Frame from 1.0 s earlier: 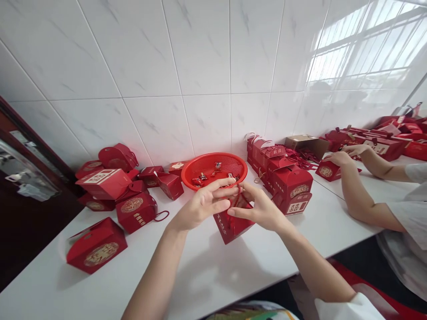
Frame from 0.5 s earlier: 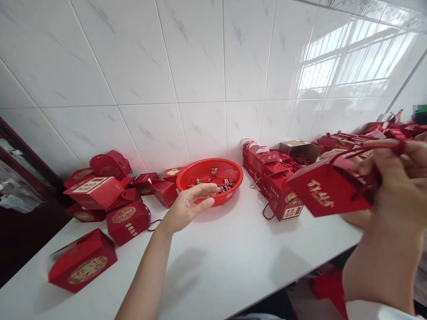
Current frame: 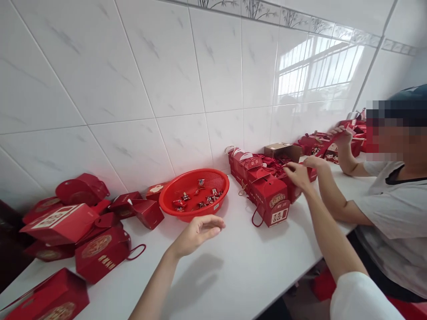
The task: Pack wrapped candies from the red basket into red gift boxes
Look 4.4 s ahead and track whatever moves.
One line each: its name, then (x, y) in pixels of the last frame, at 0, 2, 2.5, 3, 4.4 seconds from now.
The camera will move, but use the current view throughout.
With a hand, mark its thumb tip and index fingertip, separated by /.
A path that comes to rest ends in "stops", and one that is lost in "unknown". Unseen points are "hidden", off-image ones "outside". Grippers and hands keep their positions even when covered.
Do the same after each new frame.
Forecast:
red gift box with white interior: (61, 224) (69, 223) (142, 202) (196, 228) (206, 246)
left hand: (222, 230)/(224, 226) (69, 209)/(66, 228) (125, 229)/(109, 180) (189, 233)/(189, 199) (186, 265)/(199, 226)
right hand: (285, 168)/(283, 170) (250, 194)/(241, 186) (200, 185)/(195, 175) (211, 206)/(195, 196) (220, 225)/(217, 213)

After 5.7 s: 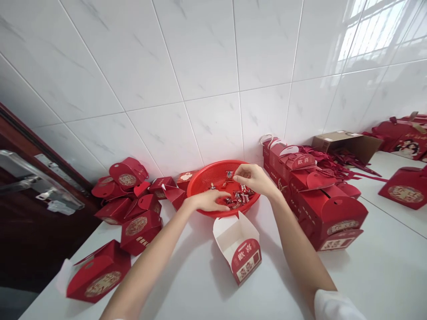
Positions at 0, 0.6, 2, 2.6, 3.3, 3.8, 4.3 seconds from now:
left hand: (230, 209)/(231, 199) (241, 193)/(246, 183) (226, 186)/(225, 180) (225, 181)/(227, 172) (232, 178)/(230, 173) (231, 190)/(232, 185) (221, 175)/(226, 173)
right hand: (235, 178)/(236, 180) (244, 167)/(244, 166) (241, 170)/(242, 168) (238, 172)/(239, 169) (233, 173)/(239, 175) (238, 173)/(241, 169) (241, 167)/(243, 165)

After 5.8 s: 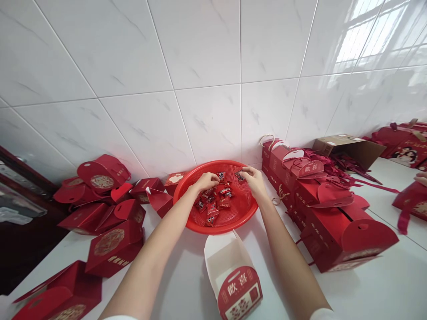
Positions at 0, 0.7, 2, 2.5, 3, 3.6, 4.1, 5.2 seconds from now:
red gift box with white interior: (232, 276) (232, 276) (232, 276) (232, 276) (232, 276) (232, 276) (232, 276) (220, 256)
round red plastic basket: (216, 196) (216, 196) (218, 191) (217, 192) (216, 191) (204, 186) (209, 183) (210, 177)
bunch of small dark red wrapped candies: (240, 177) (240, 179) hidden hidden hidden hidden hidden (258, 169)
left hand: (218, 184)/(221, 185) (221, 189)/(220, 190) (217, 184)/(214, 181) (216, 181)/(211, 176) (213, 176)/(206, 171) (205, 161)/(203, 155) (213, 163)/(210, 157) (224, 231)/(225, 218)

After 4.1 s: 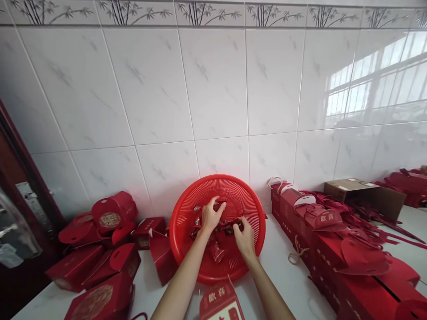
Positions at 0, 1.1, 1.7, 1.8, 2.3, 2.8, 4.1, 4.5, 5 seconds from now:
red gift box with white interior: (221, 304) outside outside outside outside stops
bunch of small dark red wrapped candies: hidden (272, 218) (280, 224) (278, 224) (268, 223) (261, 216) (235, 226) (245, 225) (238, 226)
left hand: (223, 204)/(221, 197) (235, 299)/(236, 278) outside/(230, 300) outside (204, 230)/(212, 222) unknown
right hand: (236, 225)/(233, 223) (267, 207)/(265, 208) (276, 212)/(273, 214) (274, 212)/(272, 215) (262, 210)/(259, 212) (264, 206)/(257, 204) (229, 229)/(228, 220) (235, 224)/(237, 217) (227, 234)/(230, 220)

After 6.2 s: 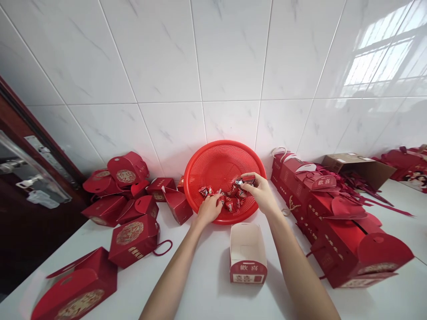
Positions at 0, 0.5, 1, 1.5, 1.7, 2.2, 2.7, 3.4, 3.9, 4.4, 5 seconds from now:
red gift box with white interior: (248, 254) (248, 254) (248, 254) (248, 254) (248, 254) (248, 254) (248, 254) (248, 254) (248, 254) (248, 254) (255, 290)
bunch of small dark red wrapped candies: (243, 183) (245, 183) (248, 179) (251, 177) (249, 180) (241, 188) (242, 186) (250, 181) (251, 184) (281, 175) (279, 174)
long red candy with white patterned ends: hidden hidden hidden (223, 190) (225, 187) (226, 189) (227, 190) (217, 185) (227, 189) (258, 177) (257, 177)
left hand: (220, 202)/(224, 197) (210, 183)/(211, 180) (218, 193)/(223, 189) (221, 193)/(223, 187) (223, 188)/(219, 179) (223, 192)/(218, 181) (220, 189)/(219, 182) (210, 187)/(207, 178) (220, 190)/(216, 181) (245, 210)/(247, 210) (258, 244)/(256, 237)
right hand: (241, 184)/(242, 178) (243, 182)/(244, 177) (246, 180)/(247, 174) (248, 179)/(248, 174) (246, 181)/(246, 174) (236, 193)/(239, 182) (238, 191)/(240, 180) (246, 186)/(248, 174) (239, 189)/(242, 181) (264, 175)/(266, 168) (264, 174)/(265, 169)

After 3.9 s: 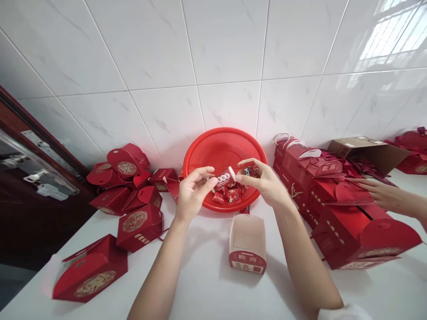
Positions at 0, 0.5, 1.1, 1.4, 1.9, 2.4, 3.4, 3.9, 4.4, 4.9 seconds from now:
red gift box with white interior: (248, 244) (248, 244) (254, 271) (257, 277) stops
bunch of small dark red wrapped candies: (249, 172) (280, 162) (278, 161) (276, 162) (272, 164) (271, 163) (240, 183) (233, 188) (238, 180) (253, 173)
long red candy with white patterned ends: (224, 178) (256, 164) (255, 164) (252, 167) (250, 168) (250, 169) (233, 200) (227, 211) (226, 199) (236, 184)
small red wrapped candy: (245, 211) (245, 211) (252, 214) (255, 215) (250, 228) (246, 241) stops
red candy packet with black character: hidden hidden (220, 190) (220, 190) (220, 190) (221, 189) (215, 180) (189, 191) (205, 173) (207, 178)
left hand: (217, 179)/(213, 170) (243, 198)/(246, 198) (258, 230)/(256, 223) (252, 237)/(255, 238) (255, 239)/(257, 235) (220, 197)/(223, 194) (215, 172)/(219, 173) (208, 172)/(206, 188) (225, 181)/(221, 175) (212, 183)/(207, 168)
right hand: (236, 177)/(240, 169) (262, 162)/(265, 154) (262, 161)/(264, 156) (259, 163)/(260, 158) (256, 166)/(257, 159) (256, 165)/(256, 159) (227, 196)/(230, 189) (218, 203)/(221, 202) (221, 188)/(225, 189) (238, 180)/(238, 173)

